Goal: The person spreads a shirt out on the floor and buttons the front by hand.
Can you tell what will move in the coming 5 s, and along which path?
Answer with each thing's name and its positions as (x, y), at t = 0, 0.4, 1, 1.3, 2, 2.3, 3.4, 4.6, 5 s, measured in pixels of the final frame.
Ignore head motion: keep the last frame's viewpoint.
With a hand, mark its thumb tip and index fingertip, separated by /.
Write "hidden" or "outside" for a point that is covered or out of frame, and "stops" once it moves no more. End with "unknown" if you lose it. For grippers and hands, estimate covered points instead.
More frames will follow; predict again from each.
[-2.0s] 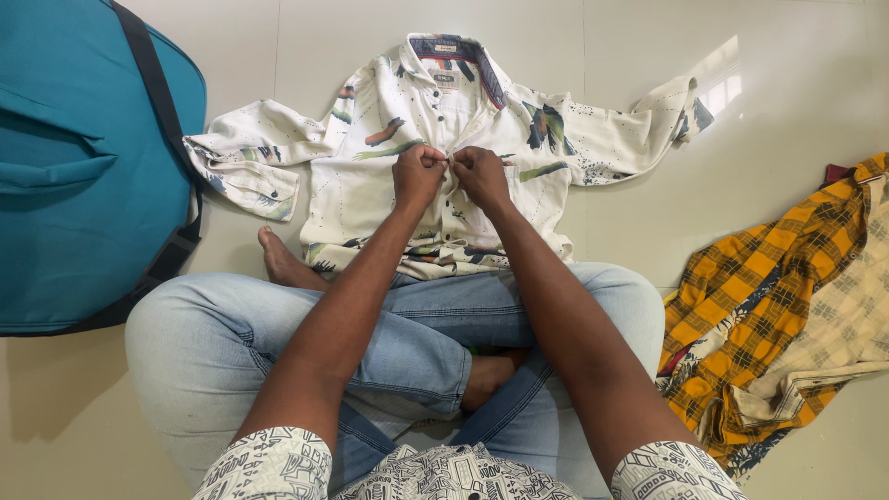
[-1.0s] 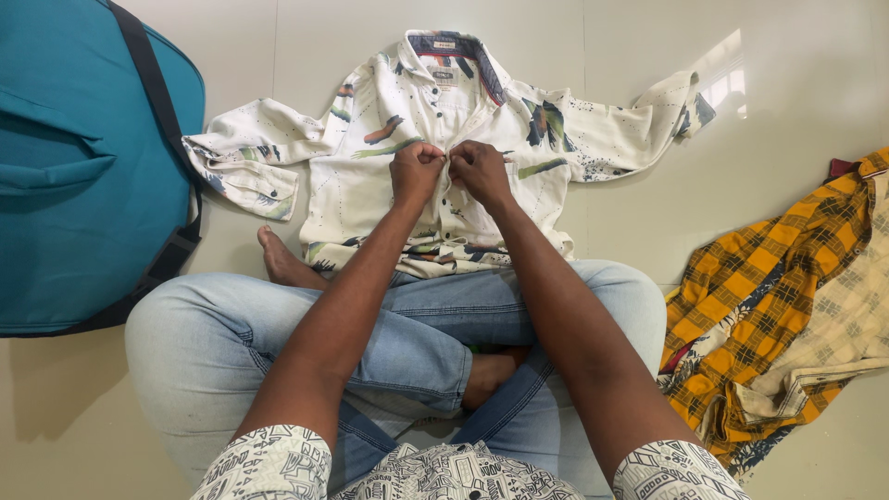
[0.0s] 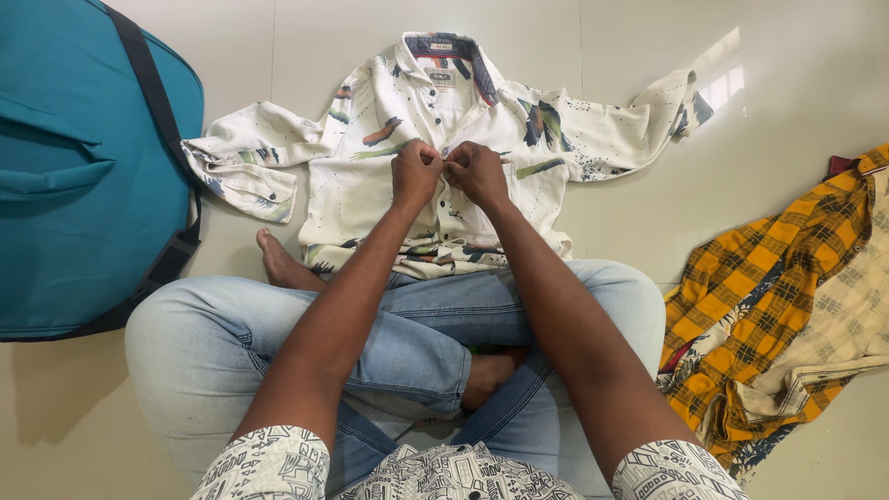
white patterned shirt: (442, 158) (442, 158) (442, 158) (442, 158) (437, 172) (439, 177) (445, 185) stops
left hand: (440, 158)/(434, 158) (439, 157)/(434, 157) (440, 157)/(435, 154) (442, 166)/(429, 146) (417, 203)/(377, 165) (423, 210)/(396, 168) (451, 164)/(444, 153) (444, 153)/(438, 147) (436, 151)/(431, 146)
right hand: (448, 165)/(449, 162) (448, 166)/(447, 159) (450, 164)/(449, 159) (459, 167)/(458, 154) (474, 202)/(506, 159) (471, 201)/(487, 160) (471, 151)/(472, 150) (451, 152)/(449, 157) (458, 157)/(456, 140)

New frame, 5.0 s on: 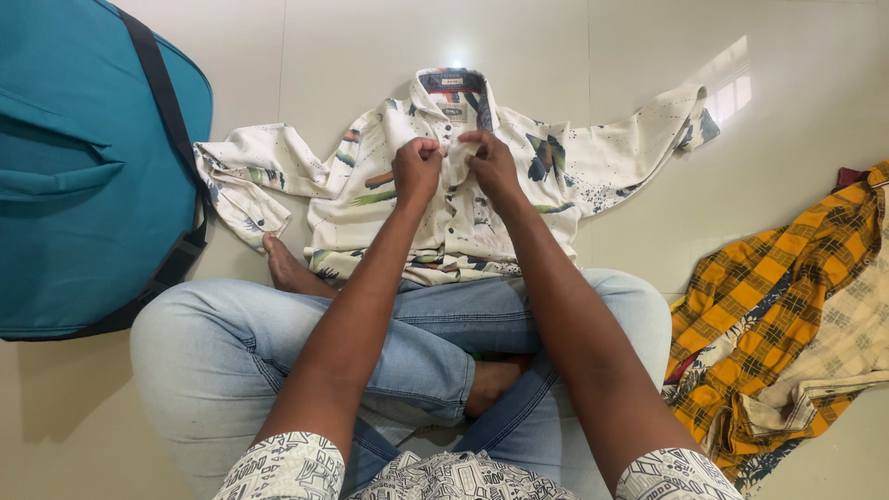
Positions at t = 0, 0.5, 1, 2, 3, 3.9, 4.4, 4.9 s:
right hand: (465, 157)/(462, 140) (472, 149)/(498, 126) (463, 149)/(464, 147) stops

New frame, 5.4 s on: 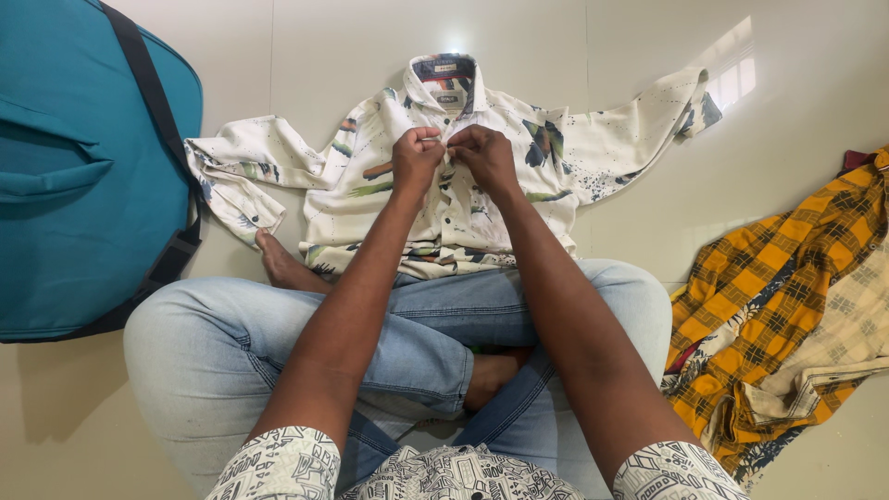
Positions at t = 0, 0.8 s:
right hand: (454, 151)/(453, 145) (444, 166)/(453, 127)

